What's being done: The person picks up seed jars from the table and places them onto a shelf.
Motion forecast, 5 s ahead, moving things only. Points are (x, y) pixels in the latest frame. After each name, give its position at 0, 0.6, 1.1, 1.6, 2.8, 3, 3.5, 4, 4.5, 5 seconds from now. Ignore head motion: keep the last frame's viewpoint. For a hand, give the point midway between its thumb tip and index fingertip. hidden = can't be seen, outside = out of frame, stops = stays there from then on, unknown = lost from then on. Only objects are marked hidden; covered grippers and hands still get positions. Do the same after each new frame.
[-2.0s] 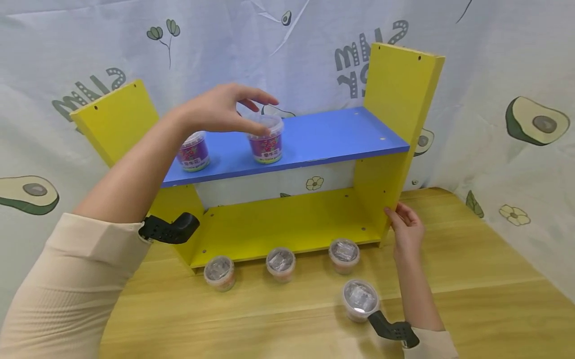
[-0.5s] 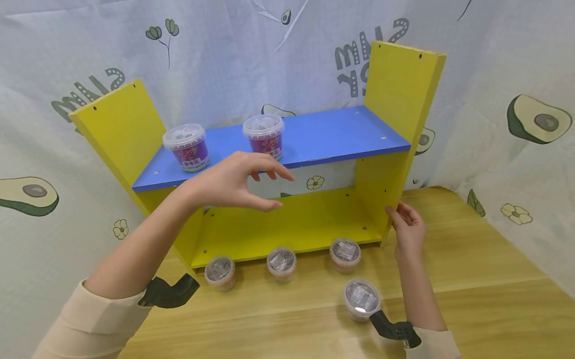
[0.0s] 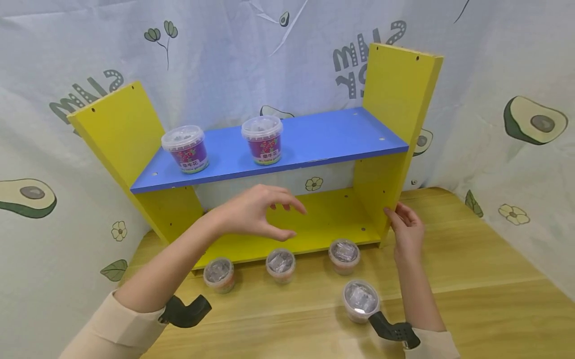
left hand: (310, 227) (325, 260) (341, 276) (372, 291) (383, 309) (383, 310) (383, 310) (382, 310) (383, 311) (380, 306)

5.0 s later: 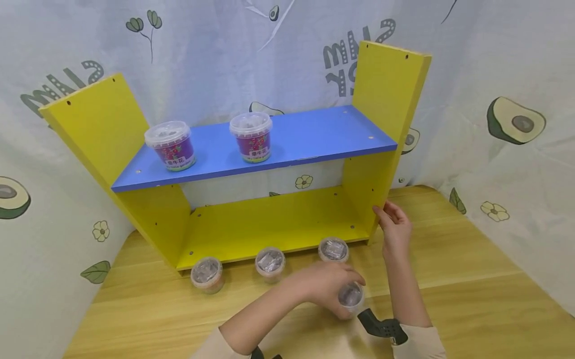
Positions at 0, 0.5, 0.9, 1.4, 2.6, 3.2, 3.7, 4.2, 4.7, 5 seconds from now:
purple-label seed jar: (349, 298) (339, 287) (334, 276) (326, 260) (324, 243) (325, 220) (329, 215) (338, 194) (340, 182) (345, 160)
left hand: (369, 303) (361, 290) (354, 282) (347, 263) (343, 244) (345, 221) (349, 214) (359, 195) (363, 182) (367, 156)

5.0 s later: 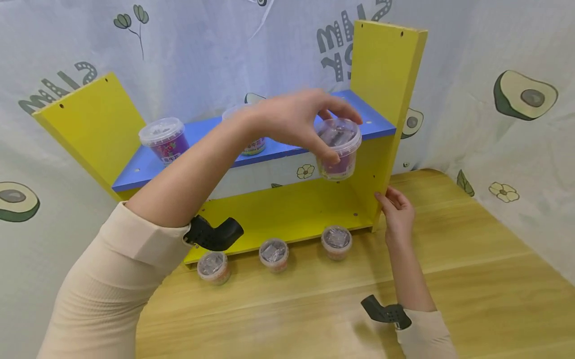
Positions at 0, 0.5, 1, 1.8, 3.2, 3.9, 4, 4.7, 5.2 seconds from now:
purple-label seed jar: (338, 149) (333, 128) (320, 109) (321, 115) stops
left hand: (361, 143) (358, 119) (343, 96) (348, 97) (328, 109) (323, 120) (320, 122) (309, 165) (310, 186)

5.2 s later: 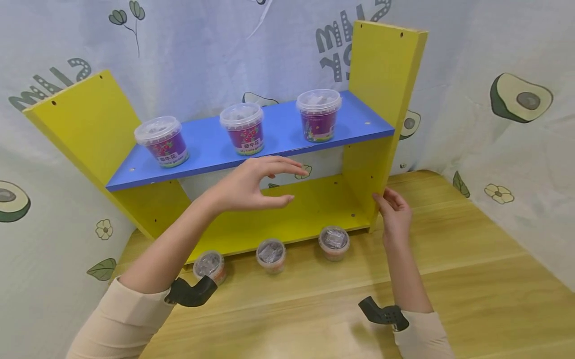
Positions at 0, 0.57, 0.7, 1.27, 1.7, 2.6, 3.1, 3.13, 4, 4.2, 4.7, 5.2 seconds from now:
left hand: (309, 187) (317, 212) (318, 216) (320, 223) (327, 235) (350, 244) (358, 246) stops

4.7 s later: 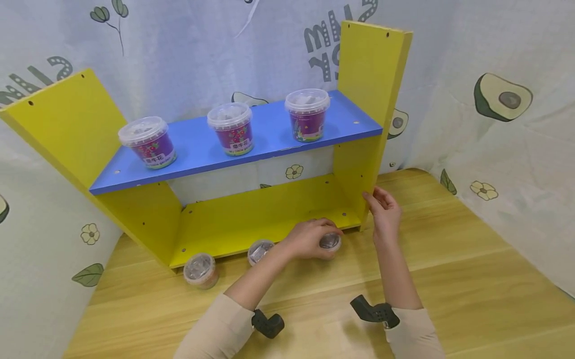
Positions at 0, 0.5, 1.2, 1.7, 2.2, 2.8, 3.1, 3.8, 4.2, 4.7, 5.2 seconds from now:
small orange-label seed jar: (328, 244) (328, 244) (328, 245) (327, 245) (327, 244) (326, 232) (325, 227) (320, 215) stops
left hand: (350, 246) (349, 246) (349, 246) (349, 248) (350, 247) (347, 234) (347, 228) (340, 215) (341, 214) (340, 215) (321, 222)

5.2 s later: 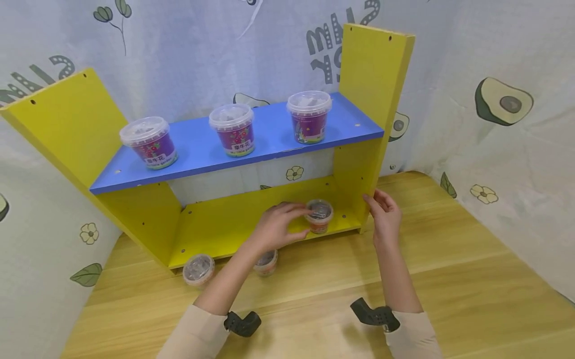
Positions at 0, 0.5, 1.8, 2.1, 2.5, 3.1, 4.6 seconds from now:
small orange-label seed jar: (266, 262) (266, 262) (265, 257) (265, 257) (265, 258) (265, 259) (261, 250)
left hand: (321, 223) (319, 231) (288, 249) (288, 251) (286, 254) (287, 257) (284, 248)

